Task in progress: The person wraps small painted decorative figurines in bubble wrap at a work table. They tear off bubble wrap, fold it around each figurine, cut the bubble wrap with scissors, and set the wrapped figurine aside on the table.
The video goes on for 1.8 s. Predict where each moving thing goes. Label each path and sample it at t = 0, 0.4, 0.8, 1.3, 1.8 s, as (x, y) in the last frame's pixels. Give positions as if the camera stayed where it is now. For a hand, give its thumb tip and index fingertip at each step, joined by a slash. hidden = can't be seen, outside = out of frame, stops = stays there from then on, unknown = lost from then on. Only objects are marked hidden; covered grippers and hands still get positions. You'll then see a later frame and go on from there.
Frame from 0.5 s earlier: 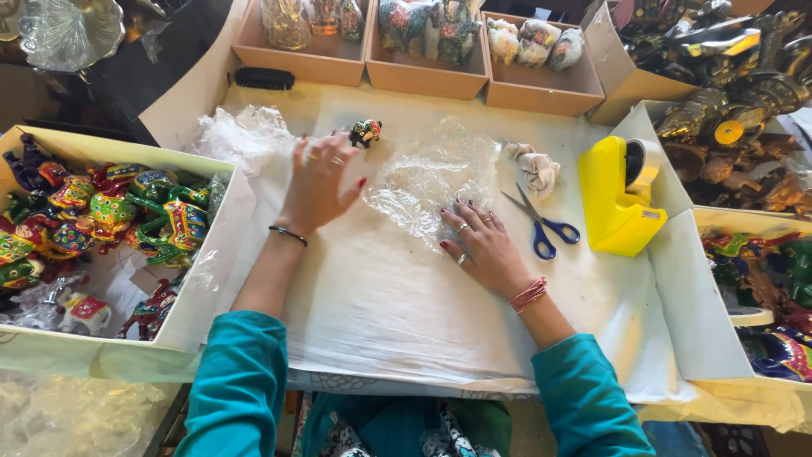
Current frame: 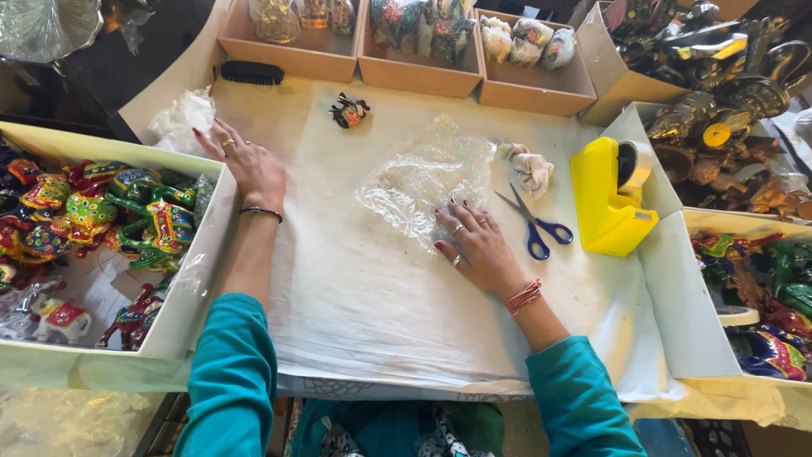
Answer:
crumpled white bubble wrap pile: (187, 123) (194, 126) (205, 134) stops
left hand: (260, 152)/(237, 150) (262, 147)/(255, 140) (319, 153)/(304, 143) (359, 134)/(338, 101) (351, 136)/(343, 104)

